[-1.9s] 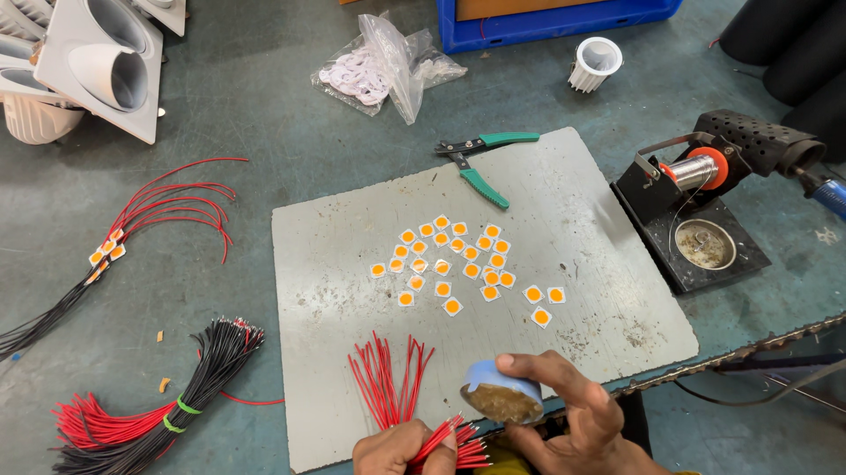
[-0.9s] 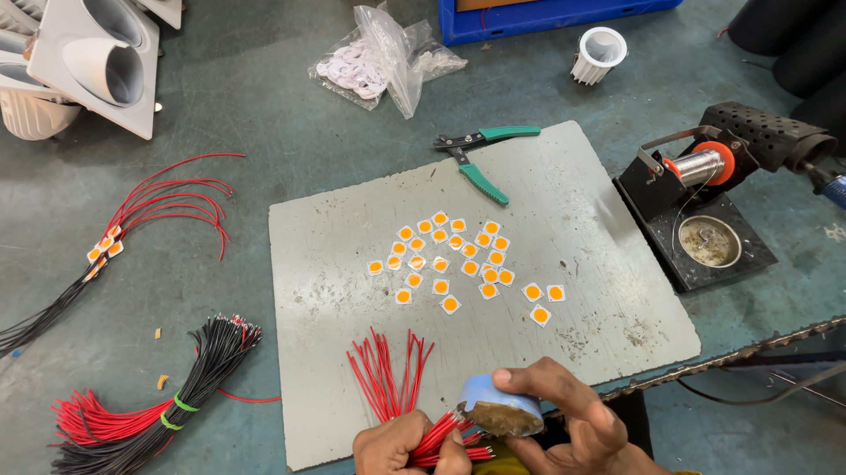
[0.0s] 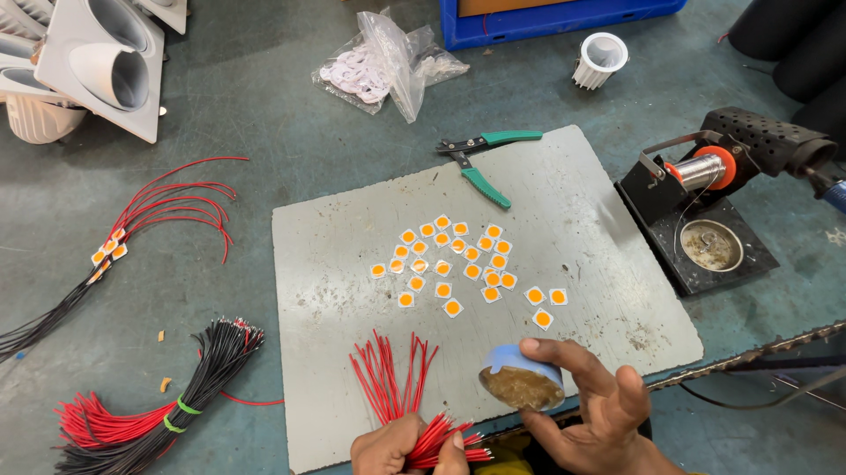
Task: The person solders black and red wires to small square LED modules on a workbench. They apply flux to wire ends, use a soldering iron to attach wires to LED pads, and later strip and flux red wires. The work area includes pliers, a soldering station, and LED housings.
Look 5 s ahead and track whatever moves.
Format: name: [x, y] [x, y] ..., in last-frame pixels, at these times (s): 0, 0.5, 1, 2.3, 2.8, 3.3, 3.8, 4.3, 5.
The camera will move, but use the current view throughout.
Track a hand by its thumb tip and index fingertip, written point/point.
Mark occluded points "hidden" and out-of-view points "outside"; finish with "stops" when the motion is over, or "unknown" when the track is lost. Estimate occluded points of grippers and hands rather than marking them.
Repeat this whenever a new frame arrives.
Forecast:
bunch of red wires: [403, 421] [404, 420] [412, 421] [417, 418] [418, 418] [421, 409] [418, 404] [425, 407] [431, 414]
small blue tub of flux paste: [522, 379] [520, 381] [506, 397] [506, 404] [523, 375] [515, 407] [539, 386] [523, 387] [514, 399]
left hand: [445, 432]/[431, 456] [443, 436]/[437, 444] [442, 428]/[433, 441] [453, 428]/[434, 448] [456, 429]/[444, 419] [449, 423]/[453, 421] [451, 416]/[447, 409] [455, 424]/[448, 400] [462, 429]/[456, 418]
right hand: [520, 407]/[625, 368] [517, 408]/[619, 369] [502, 424]/[603, 386] [500, 431]/[604, 398] [522, 402]/[625, 361] [518, 430]/[622, 385] [535, 417]/[651, 365] [523, 415]/[626, 365] [511, 421]/[617, 393]

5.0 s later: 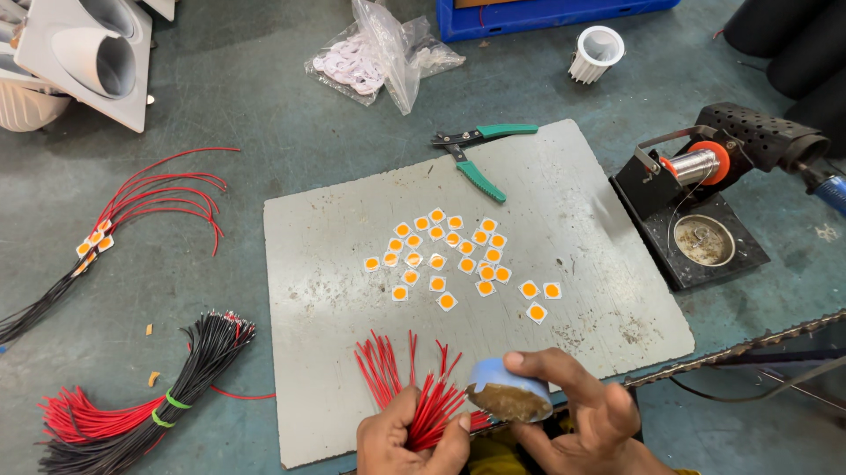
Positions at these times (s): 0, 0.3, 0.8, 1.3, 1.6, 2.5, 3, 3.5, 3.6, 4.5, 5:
bunch of red wires: [426, 408] [426, 407] [427, 406] [425, 404] [427, 405] [424, 408] [424, 404] [424, 402] [424, 402] [419, 404] [250, 369]
small blue tub of flux paste: [509, 392] [505, 397] [515, 379] [524, 371] [512, 385] [518, 369] [508, 378] [501, 384] [500, 385] [506, 381] [595, 239]
left hand: [456, 422]/[450, 412] [455, 422]/[448, 419] [457, 421]/[451, 406] [452, 421]/[445, 397] [454, 425]/[451, 409] [453, 424]/[448, 407] [458, 415]/[448, 390] [460, 409]/[450, 394] [460, 410]/[450, 395] [445, 411]/[435, 392] [309, 340]/[298, 353]
right hand: [506, 414]/[613, 385] [493, 417]/[607, 404] [509, 401]/[616, 382] [521, 398]/[631, 364] [509, 409]/[619, 378] [515, 400]/[623, 357] [507, 405]/[606, 364] [502, 411]/[599, 366] [502, 412]/[599, 368] [506, 407]/[607, 362] [585, 263]/[659, 180]

